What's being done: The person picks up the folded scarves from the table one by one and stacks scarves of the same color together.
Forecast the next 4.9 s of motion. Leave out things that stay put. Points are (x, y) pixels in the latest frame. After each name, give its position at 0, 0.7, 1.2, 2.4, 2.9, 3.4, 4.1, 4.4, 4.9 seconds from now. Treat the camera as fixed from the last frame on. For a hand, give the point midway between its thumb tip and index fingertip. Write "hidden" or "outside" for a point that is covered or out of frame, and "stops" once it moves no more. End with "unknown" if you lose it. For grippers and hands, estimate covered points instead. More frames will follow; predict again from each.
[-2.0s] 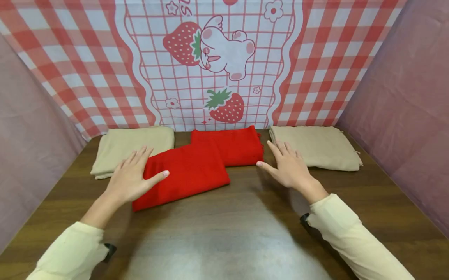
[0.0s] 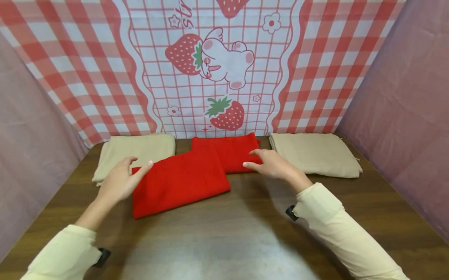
left hand: (150, 159) (136, 171) (139, 178) (140, 182) (142, 184) (144, 183) (150, 181) (154, 180) (156, 180)
right hand: (251, 158) (238, 158) (234, 159) (230, 161) (227, 162) (227, 163) (224, 164) (221, 166) (220, 168)

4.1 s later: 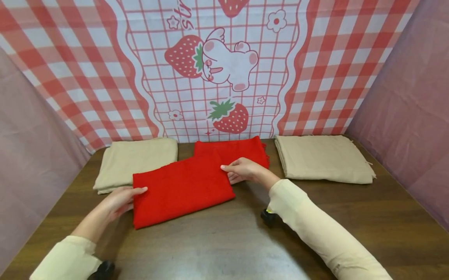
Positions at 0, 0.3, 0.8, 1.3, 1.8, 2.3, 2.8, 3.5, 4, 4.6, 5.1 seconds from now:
folded red scarf: (182, 190) (183, 189) (183, 189) (183, 190) (185, 190) (195, 191) (203, 190) (210, 192) (214, 192) (220, 192) (223, 194)
left hand: (152, 188) (155, 187) (158, 187) (148, 187) (151, 186) (161, 184) (168, 182) (176, 182) (180, 181) stops
right hand: (227, 169) (225, 171) (223, 174) (227, 171) (231, 167) (241, 174) (252, 174) (258, 177) (262, 178) (268, 176) (273, 180)

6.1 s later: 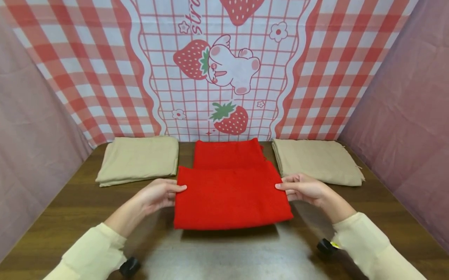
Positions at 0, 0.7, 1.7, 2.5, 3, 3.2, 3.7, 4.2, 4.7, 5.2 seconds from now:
folded red scarf: (232, 197) (238, 200) (235, 211) (235, 215) stops
left hand: (193, 186) (199, 189) (192, 197) (188, 202) (181, 192) (180, 189) (184, 177) (190, 165) (190, 157) unknown
right hand: (279, 186) (286, 192) (282, 202) (284, 205) (288, 196) (286, 193) (283, 179) (279, 168) (277, 163) (276, 158)

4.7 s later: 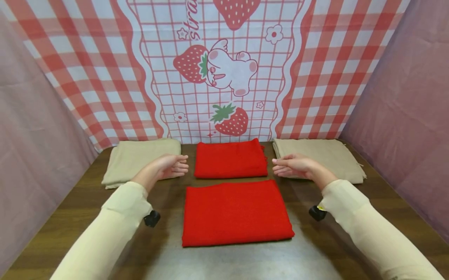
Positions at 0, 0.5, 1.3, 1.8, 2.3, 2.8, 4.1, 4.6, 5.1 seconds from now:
right hand: (277, 162) (276, 158) (273, 152) (271, 152) (269, 151) (265, 151) (257, 154) (262, 154) (258, 157)

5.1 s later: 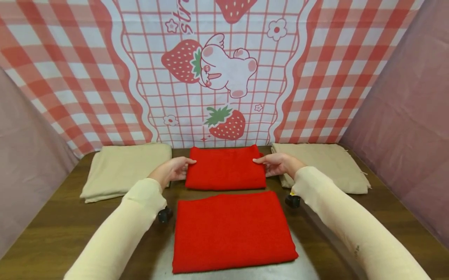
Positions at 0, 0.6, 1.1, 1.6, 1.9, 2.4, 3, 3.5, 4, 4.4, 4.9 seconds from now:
folded red scarf: (225, 168) (224, 169) (222, 167) (221, 170) (223, 170) (223, 173) (226, 173) (227, 176) (230, 178) (231, 181) (231, 185)
left hand: (202, 164) (201, 162) (197, 161) (195, 163) (195, 164) (196, 167) (196, 167) (197, 169) (200, 170) (200, 172) (200, 176)
right hand: (256, 163) (258, 162) (258, 158) (258, 161) (259, 161) (260, 163) (264, 164) (267, 166) (269, 168) (272, 170) (273, 174)

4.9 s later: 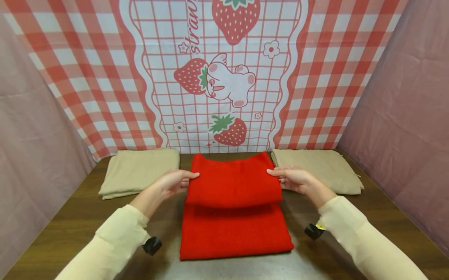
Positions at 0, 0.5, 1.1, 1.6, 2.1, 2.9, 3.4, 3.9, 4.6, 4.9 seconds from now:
folded red scarf: (233, 183) (233, 186) (232, 189) (233, 194) (234, 199) (234, 208) (233, 211) (233, 214) stops
left hand: (205, 174) (204, 177) (202, 181) (203, 186) (203, 190) (201, 199) (200, 202) (200, 205) (197, 204) (197, 207)
right hand: (270, 172) (272, 175) (272, 179) (274, 183) (275, 188) (274, 195) (277, 199) (275, 202) (274, 202) (275, 206)

